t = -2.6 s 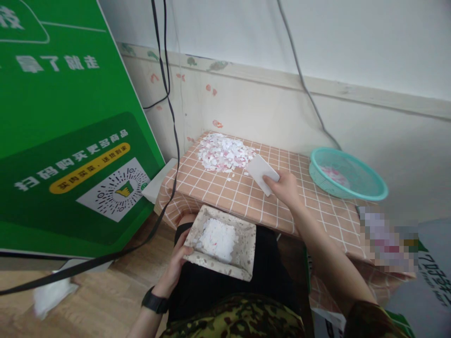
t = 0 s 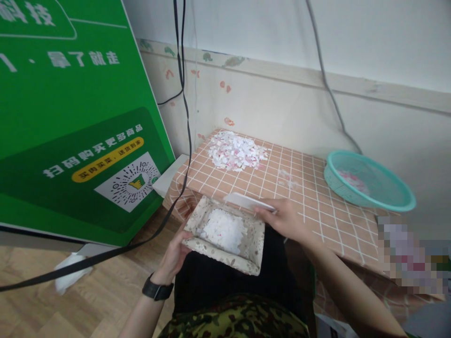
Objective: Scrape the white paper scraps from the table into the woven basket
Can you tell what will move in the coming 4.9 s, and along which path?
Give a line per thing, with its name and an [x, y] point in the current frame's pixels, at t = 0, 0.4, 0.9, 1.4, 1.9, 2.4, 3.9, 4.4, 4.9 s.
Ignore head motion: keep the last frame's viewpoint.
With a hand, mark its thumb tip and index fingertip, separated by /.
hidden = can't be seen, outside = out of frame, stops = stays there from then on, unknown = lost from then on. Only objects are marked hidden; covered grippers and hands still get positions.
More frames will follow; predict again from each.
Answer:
white plastic scraper card: [249, 202] [272, 175] [251, 178] [280, 172] [274, 170] [273, 166] [293, 173] [316, 176] [298, 166]
right hand: [257, 207]/[252, 210] [279, 182]/[276, 181] [258, 192]/[249, 178] [283, 180]/[282, 176] [277, 177]/[274, 177] [276, 167]/[275, 166] [293, 176]/[295, 173] [315, 180]/[315, 180] [300, 171]/[301, 166]

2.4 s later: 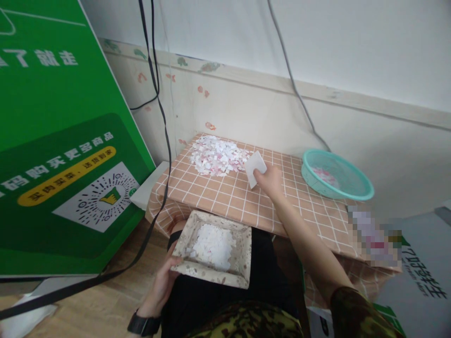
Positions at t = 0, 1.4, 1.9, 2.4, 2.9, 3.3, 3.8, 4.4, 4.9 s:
square speckled tray: [214, 248] [214, 249] [213, 248] [215, 248] [222, 253] [224, 256] [221, 250] [217, 250] [222, 253]
white plastic scraper card: [255, 169] [274, 174] [294, 175] [278, 167] [247, 165] [243, 166] [250, 166] [250, 169] [244, 172]
left hand: [182, 256]/[185, 240] [183, 255]/[184, 240] [183, 255]/[186, 243] [182, 256]/[184, 239] [185, 257]/[188, 237] [185, 260]/[190, 237] [185, 259]/[187, 233] [181, 259]/[184, 237] [185, 257]/[190, 233]
right hand: [258, 170]/[257, 168] [274, 177]/[276, 174] [294, 179]/[294, 179] [280, 172]/[281, 167] [253, 166]/[250, 158] [249, 168]/[245, 162] [255, 169]/[254, 167] [256, 171]/[254, 171] [253, 175]/[247, 173]

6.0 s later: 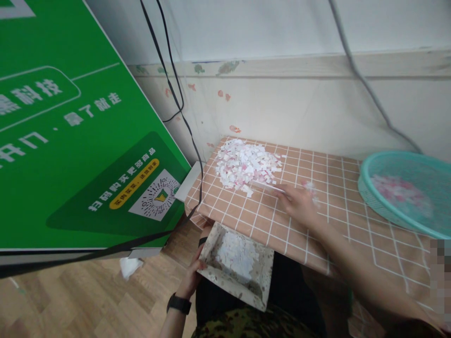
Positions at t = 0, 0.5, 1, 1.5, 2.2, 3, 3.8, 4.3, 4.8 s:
white plastic scraper card: [268, 187] [272, 191] [268, 190] [272, 184] [270, 185] [273, 184] [262, 195] [264, 195] [260, 194]
right hand: [278, 193]/[272, 189] [279, 196]/[274, 192] [281, 196]/[273, 192] [284, 193]/[278, 187] [281, 194]/[277, 189] [281, 192]/[278, 186] [273, 197]/[267, 195] [272, 199]/[267, 194] [268, 198]/[265, 192]

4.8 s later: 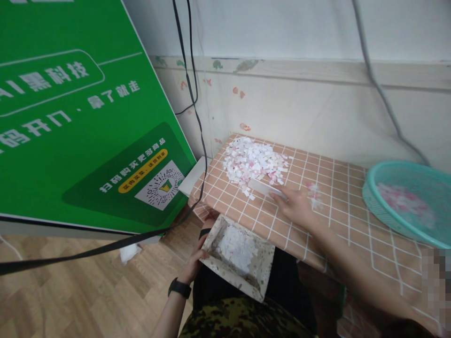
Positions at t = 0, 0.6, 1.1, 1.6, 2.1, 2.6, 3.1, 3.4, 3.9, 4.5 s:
white plastic scraper card: [266, 190] [264, 196] [257, 198] [262, 195] [254, 198] [259, 189] [263, 192] [261, 194] [260, 191] [258, 197]
right hand: [274, 194]/[271, 189] [273, 200]/[267, 198] [265, 200]/[257, 197] [270, 197]/[264, 195] [262, 201]/[256, 199] [267, 194]/[263, 191] [270, 197]/[268, 193] [267, 198]/[266, 195] [266, 195]/[265, 192] [266, 200]/[260, 197]

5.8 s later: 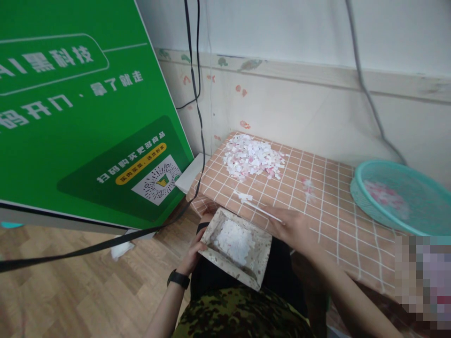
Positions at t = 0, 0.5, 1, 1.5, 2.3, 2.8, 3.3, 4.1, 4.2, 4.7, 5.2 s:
square speckled tray: [235, 246] [233, 241] [234, 241] [230, 238] [229, 237] [229, 238] [232, 244] [238, 252] [237, 254] [239, 251] [238, 250]
white plastic scraper card: [264, 212] [267, 205] [265, 202] [251, 197] [280, 185] [273, 192] [263, 190] [227, 201] [217, 202] [256, 202] [316, 193]
left hand: [204, 246]/[210, 228] [204, 240]/[209, 225] [204, 237]/[209, 225] [200, 234]/[204, 226] [200, 235]/[202, 234] [199, 235]/[199, 234] unknown
right hand: [272, 216]/[260, 208] [274, 210]/[265, 206] [268, 208]/[262, 205] [258, 202]/[249, 198] [283, 190]/[280, 186] [279, 196]/[272, 192] [266, 194]/[259, 192] [242, 211]/[229, 201] [232, 214]/[219, 205] [267, 219]/[254, 205] [317, 201]/[317, 197]

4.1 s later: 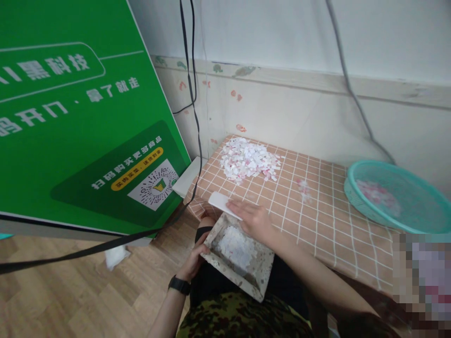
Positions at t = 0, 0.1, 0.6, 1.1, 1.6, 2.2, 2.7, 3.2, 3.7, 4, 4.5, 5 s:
white plastic scraper card: [225, 204] [215, 205] [254, 204] [311, 194] [284, 184] [259, 181] [248, 194] [258, 188] [256, 189] [262, 181] [262, 180] [265, 184]
right hand: [240, 213]/[227, 204] [230, 217]/[217, 208] [265, 221]/[252, 207] [313, 202]/[312, 198] [288, 190]/[284, 188] [264, 182]/[263, 185] [256, 201]/[246, 194] [263, 194]/[255, 187] [261, 197]/[253, 190] [266, 186]/[262, 184] stops

